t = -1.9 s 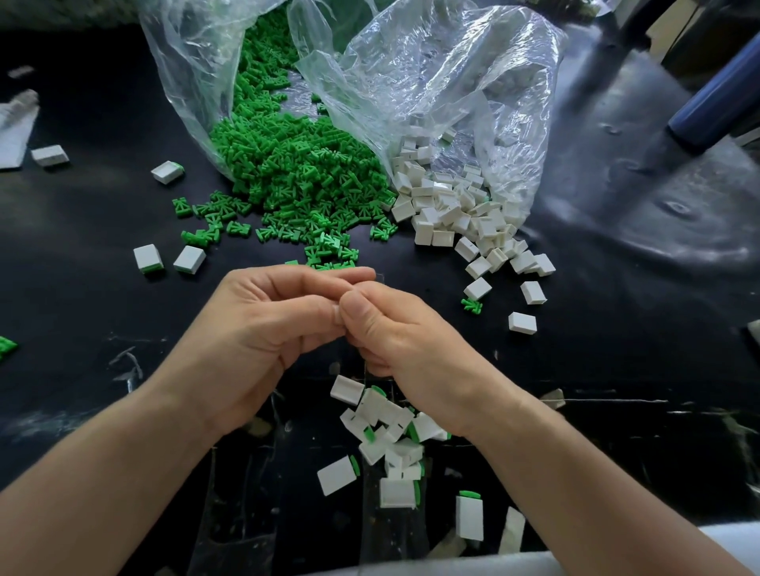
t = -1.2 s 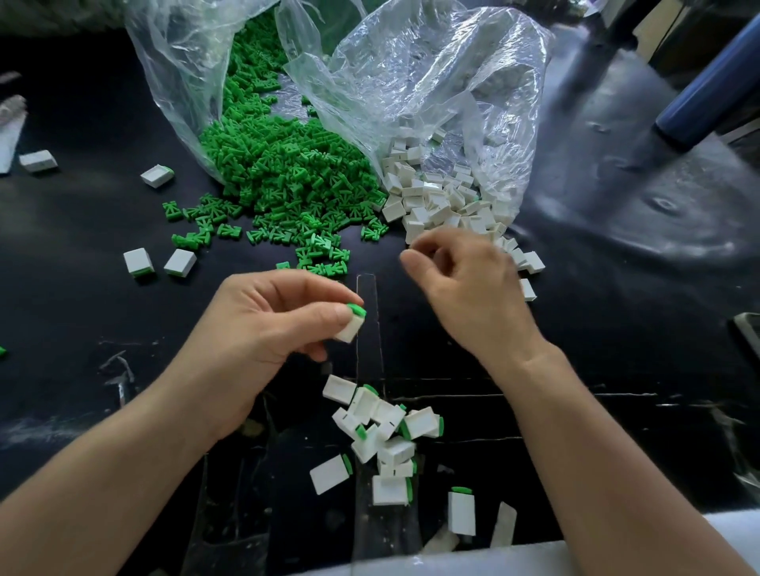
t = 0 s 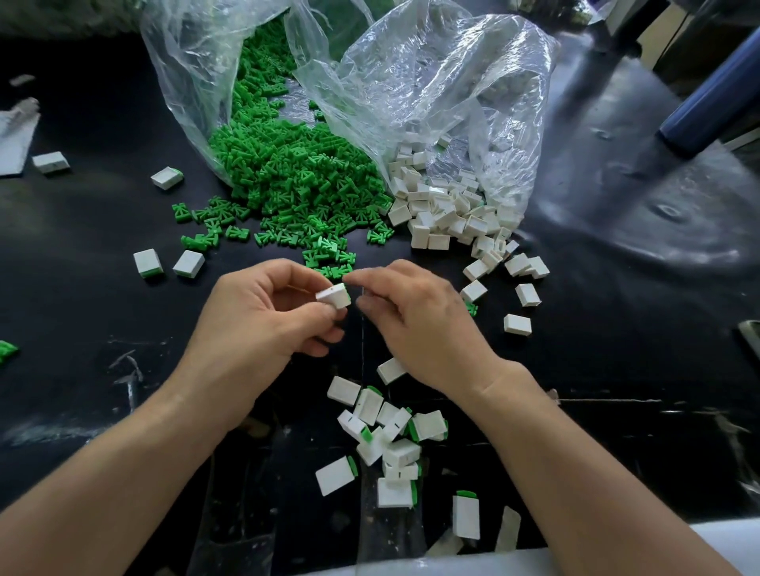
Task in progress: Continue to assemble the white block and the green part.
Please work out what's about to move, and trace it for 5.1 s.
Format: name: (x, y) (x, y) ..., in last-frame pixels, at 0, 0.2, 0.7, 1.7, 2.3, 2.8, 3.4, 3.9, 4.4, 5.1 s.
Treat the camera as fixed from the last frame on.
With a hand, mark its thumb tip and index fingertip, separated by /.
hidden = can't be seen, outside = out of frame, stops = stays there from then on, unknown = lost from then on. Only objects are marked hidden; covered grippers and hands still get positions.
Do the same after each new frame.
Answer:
white block: (334, 297) (338, 299) (339, 305) (344, 304) (340, 303) (348, 331) (355, 301) (350, 308) (357, 312) hidden
green plastic clip: hidden hidden (376, 283) (354, 292) (353, 301) (358, 298) (365, 295) (363, 298) (360, 301) hidden
left hand: (339, 308)/(340, 293) (337, 311)/(356, 284) (355, 314)/(352, 310) (360, 320)/(358, 301) (356, 317)/(354, 302) (361, 343)/(360, 342) (361, 322)/(368, 306) (370, 320)/(383, 300) (361, 316)/(378, 310) (349, 314)/(373, 309)
right hand: (354, 292)/(339, 270) (342, 298)/(327, 275) (366, 286)/(357, 275) (357, 289)/(346, 282) (354, 296)/(359, 321) (352, 321)/(373, 338) (369, 261)/(308, 342) (342, 276)/(325, 333) (357, 270)/(318, 336) (339, 279)/(325, 321)

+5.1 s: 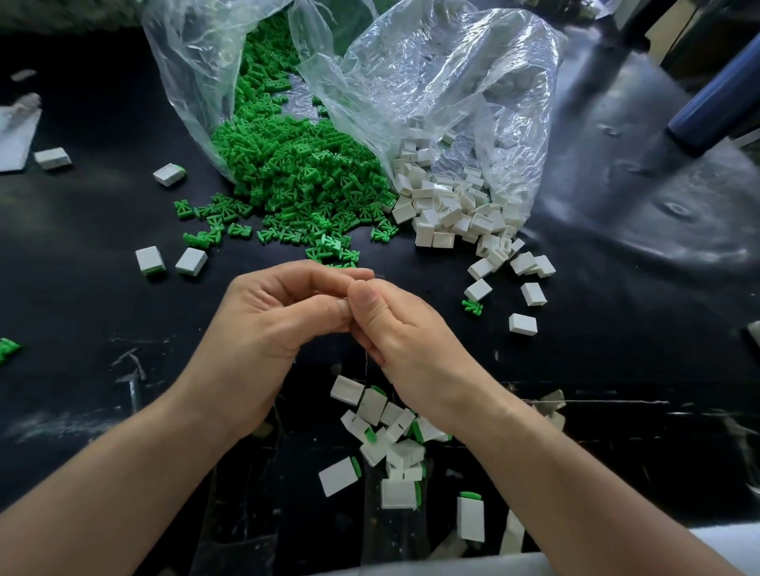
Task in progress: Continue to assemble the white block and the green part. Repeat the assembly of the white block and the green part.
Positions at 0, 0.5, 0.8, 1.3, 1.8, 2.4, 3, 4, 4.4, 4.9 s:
white block: hidden hidden hidden (362, 305) (377, 410) stops
green plastic clip: hidden hidden hidden (367, 288) (388, 398) stops
white block: (443, 240) (443, 240) (443, 240) (443, 240) (442, 240) (383, 271) (338, 298) (340, 301) (351, 302) (352, 306)
green plastic clip: hidden hidden hidden hidden (345, 269) (345, 269) (345, 269) (373, 287) (373, 290) (368, 305)
left hand: (353, 313)/(378, 309) (361, 312)/(378, 299) (357, 308)/(381, 298) (383, 322)/(382, 292) (413, 360)/(421, 351) (364, 303)/(366, 279) (353, 302)/(351, 288) (341, 311)/(346, 288) (351, 308)/(352, 293) (352, 306)/(353, 294)
right hand: (343, 277)/(329, 320) (345, 274)/(318, 300) (351, 274)/(316, 296) (385, 242)/(362, 325) (446, 239)/(443, 217) (384, 268)/(385, 261) (368, 280)/(355, 256) (369, 295)/(365, 271) (371, 283)/(356, 280) (362, 302)/(370, 287)

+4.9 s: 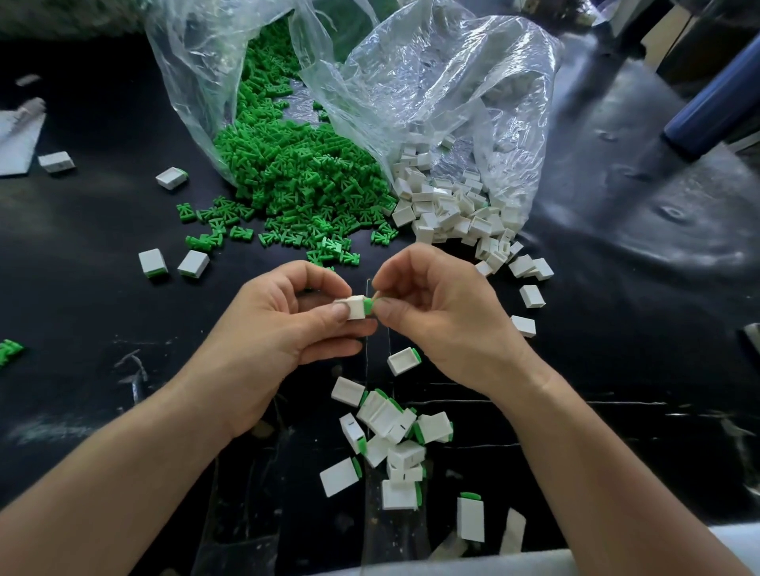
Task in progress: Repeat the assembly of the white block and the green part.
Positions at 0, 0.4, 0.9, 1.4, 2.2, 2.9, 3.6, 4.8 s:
green plastic clip: (368, 306) (369, 305) (368, 309) (367, 296) (364, 306) (366, 299) (368, 290) (354, 300)
left hand: (353, 308)/(354, 296) (353, 303)/(366, 290) (358, 309)/(370, 315) (356, 303)/(365, 311) (358, 308)/(370, 313) (366, 320)/(370, 319) (377, 305)/(392, 293) (357, 309)/(394, 289)
right hand: (363, 304)/(371, 290) (361, 299)/(364, 299) (355, 307)/(369, 328) (364, 298)/(358, 293) (364, 295)/(373, 313) (359, 304)/(368, 318) (374, 263)/(339, 332) (356, 281)/(320, 333)

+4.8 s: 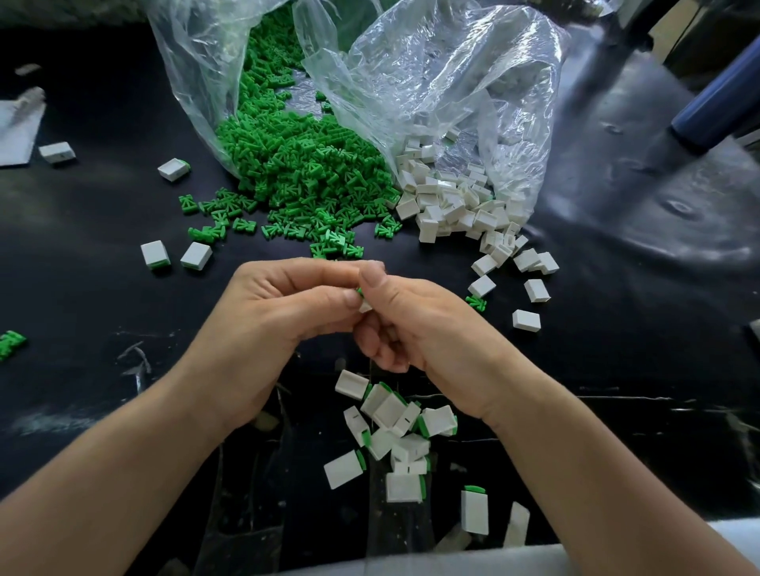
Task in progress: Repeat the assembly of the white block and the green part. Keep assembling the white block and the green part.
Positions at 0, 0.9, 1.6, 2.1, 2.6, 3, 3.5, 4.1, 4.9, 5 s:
white block: (365, 305) hidden hidden hidden (370, 302) (389, 351) (407, 381) stops
green plastic clip: (360, 292) hidden hidden hidden (374, 283) (398, 335) (420, 391) stops
white block: (427, 232) (427, 232) (427, 232) (427, 232) (427, 232) (427, 232) (423, 223) (366, 294) (360, 291) (358, 291)
green plastic clip: (354, 251) (354, 251) (354, 251) (354, 251) (354, 251) (354, 251) (354, 251) (354, 251) (383, 280) (387, 281)
left hand: (363, 301)/(400, 282) (356, 307)/(390, 291) (364, 320)/(387, 297) (360, 313)/(385, 299) (383, 308)/(400, 283) (404, 345)/(408, 330) (398, 325)/(406, 332) (377, 305)/(384, 264) (360, 299)/(365, 289) (358, 298)/(370, 279)
right hand: (362, 273)/(324, 326) (354, 266)/(323, 312) (347, 277)/(319, 294) (345, 275)/(320, 295) (393, 237)/(364, 350) (387, 262)/(384, 267) (406, 256)/(407, 220) (365, 267)/(363, 263) (388, 273)/(371, 254) (390, 274)/(373, 247)

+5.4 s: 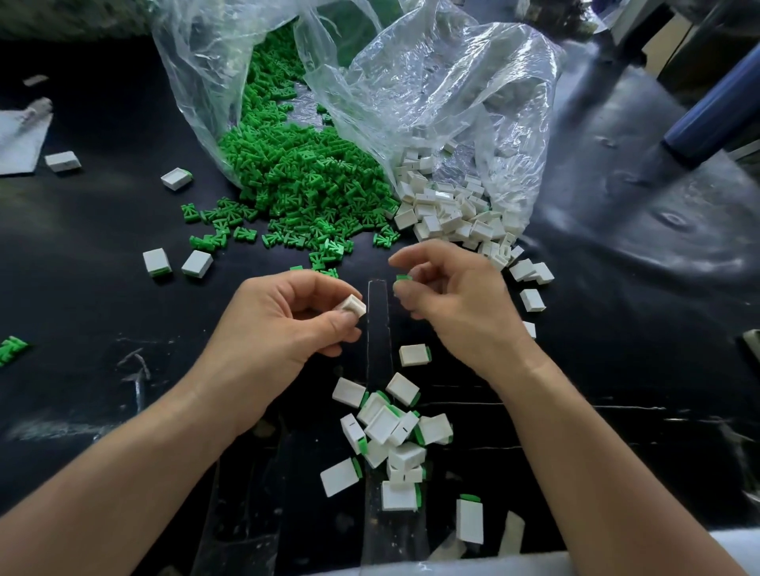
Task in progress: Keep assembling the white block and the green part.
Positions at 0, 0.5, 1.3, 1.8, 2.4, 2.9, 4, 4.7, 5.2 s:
white block: (353, 308) (350, 309) (353, 309) (356, 330) (362, 299) (362, 301) hidden hidden hidden
green plastic clip: (401, 278) (366, 300) (362, 307) (366, 302) (372, 294) (371, 298) hidden hidden hidden
left hand: (363, 313)/(368, 303) (364, 312)/(369, 304) (366, 317)/(371, 312) (365, 341)/(373, 351) (377, 317)/(392, 298) (374, 316)/(391, 294) (386, 319)/(394, 300) (356, 311)/(383, 301) (352, 316)/(384, 305)
right hand: (388, 284)/(387, 275) (366, 298)/(366, 295) (362, 297)/(366, 326) (356, 322)/(376, 343) (379, 256)/(321, 333) (375, 264)/(349, 348) (354, 274)/(337, 344) (344, 289)/(320, 312) (344, 287)/(322, 316)

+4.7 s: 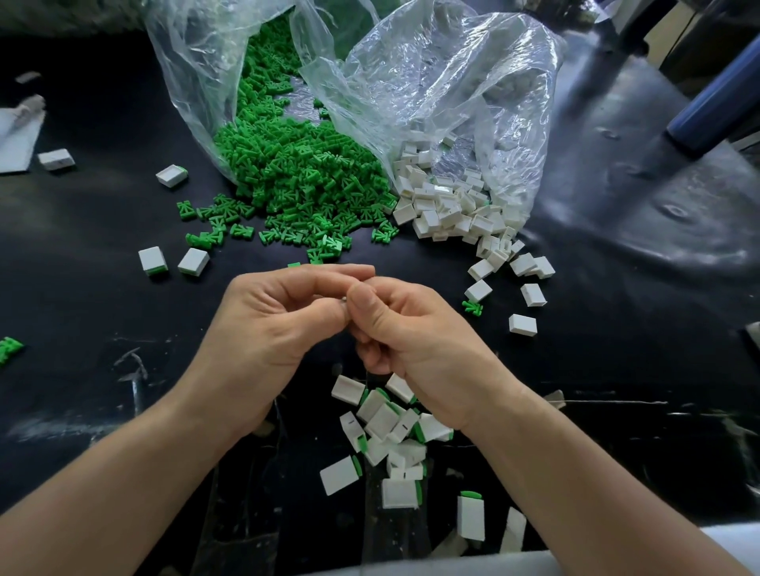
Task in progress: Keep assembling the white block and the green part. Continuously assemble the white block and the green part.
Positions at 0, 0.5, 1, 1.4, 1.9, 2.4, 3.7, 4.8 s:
white block: hidden hidden hidden (355, 313) (389, 380) (390, 421) stops
white block: hidden hidden hidden hidden hidden (436, 237) (301, 251) (326, 278)
green plastic clip: hidden hidden hidden hidden (324, 273) (324, 273) (311, 269) (368, 283)
left hand: (354, 308)/(381, 297) (350, 313)/(382, 301) (352, 314)/(381, 302) (364, 303)/(389, 299) (410, 363)/(411, 351) (401, 335)/(412, 338) (305, 254)/(300, 241) (334, 292)/(331, 270)
right hand: (341, 285)/(318, 309) (341, 284)/(320, 313) (341, 283)/(315, 307) (359, 263)/(328, 331) (425, 245)/(424, 240) (440, 240)/(430, 210) (333, 300)/(315, 252) (360, 292)/(370, 285)

